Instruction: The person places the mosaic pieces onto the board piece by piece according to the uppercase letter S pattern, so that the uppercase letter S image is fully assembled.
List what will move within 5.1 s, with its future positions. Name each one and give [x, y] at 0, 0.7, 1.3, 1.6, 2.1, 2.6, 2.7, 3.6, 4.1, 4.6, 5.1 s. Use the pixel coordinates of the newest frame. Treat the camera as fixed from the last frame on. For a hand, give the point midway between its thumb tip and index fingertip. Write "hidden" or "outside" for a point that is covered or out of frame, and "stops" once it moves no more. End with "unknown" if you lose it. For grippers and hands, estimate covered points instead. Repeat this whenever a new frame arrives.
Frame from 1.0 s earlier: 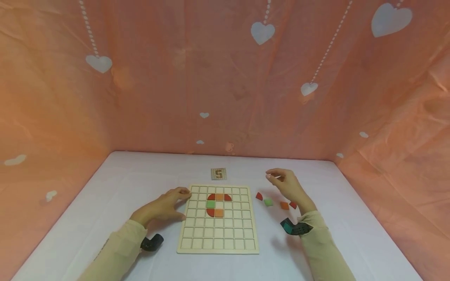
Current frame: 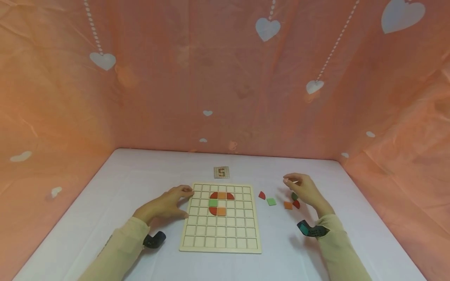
dark green quarter-circle tile: [295, 197] [295, 197] [294, 196] [295, 196] [294, 196] [295, 196] [295, 195] [291, 184] [283, 185] [276, 186] [270, 189]
right hand: [281, 180] [290, 186] [291, 196] [291, 196] [292, 196] [293, 197] [293, 196] [288, 183] [281, 184] [274, 186] [268, 189]

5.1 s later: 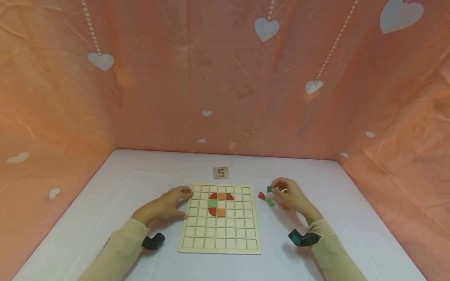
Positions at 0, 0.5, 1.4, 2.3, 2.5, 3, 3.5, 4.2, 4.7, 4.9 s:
dark green quarter-circle tile: [270, 189] [261, 188] [241, 202] [230, 211] stops
right hand: [268, 189] [260, 189] [239, 201] [228, 210] [227, 211] [227, 213] [226, 213] [225, 212] [232, 203] [239, 199]

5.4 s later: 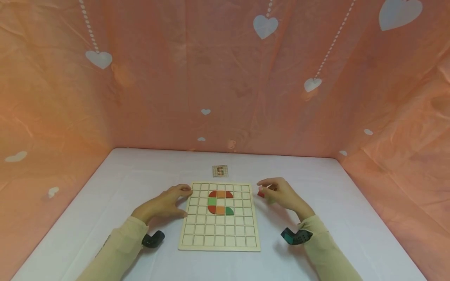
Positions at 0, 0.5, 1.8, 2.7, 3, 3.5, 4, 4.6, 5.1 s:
light green square tile: [269, 201] [269, 201] [270, 199] [256, 198] [250, 202] [240, 211] [233, 218] stops
right hand: [256, 188] [267, 197] [268, 200] [256, 200] [249, 204] [239, 213] [231, 219] stops

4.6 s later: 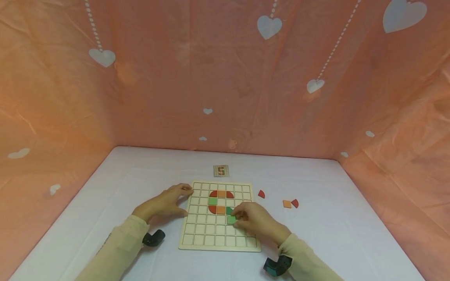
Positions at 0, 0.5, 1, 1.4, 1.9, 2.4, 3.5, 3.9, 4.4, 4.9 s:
right hand: [230, 221] [229, 220] [227, 221] [226, 221] [230, 214] [239, 205] [273, 188] [286, 197] [292, 205] [293, 204]

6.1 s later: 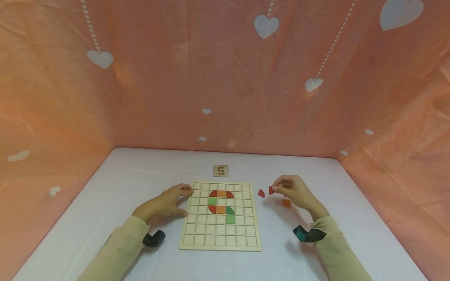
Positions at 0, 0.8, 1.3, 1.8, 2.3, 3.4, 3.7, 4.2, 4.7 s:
red quarter-circle tile: [271, 190] [244, 209] [236, 221] [231, 229] stops
right hand: [270, 190] [243, 208] [234, 221] [228, 229] [227, 229] [227, 230] [226, 231] [226, 230] [240, 212]

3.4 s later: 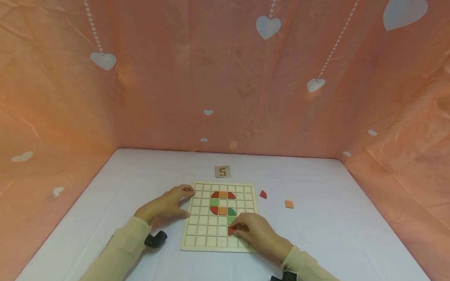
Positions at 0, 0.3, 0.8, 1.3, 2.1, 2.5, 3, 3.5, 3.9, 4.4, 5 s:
orange square tile: [289, 205] [289, 205] [289, 205] [289, 205] [289, 205] [289, 205] [289, 205] [289, 204] [288, 203] [286, 201] [277, 198]
right hand: [228, 231] [228, 232] [228, 231] [241, 213] [269, 193] [277, 191] [286, 202] [288, 207] [288, 206] [286, 203] [276, 199]

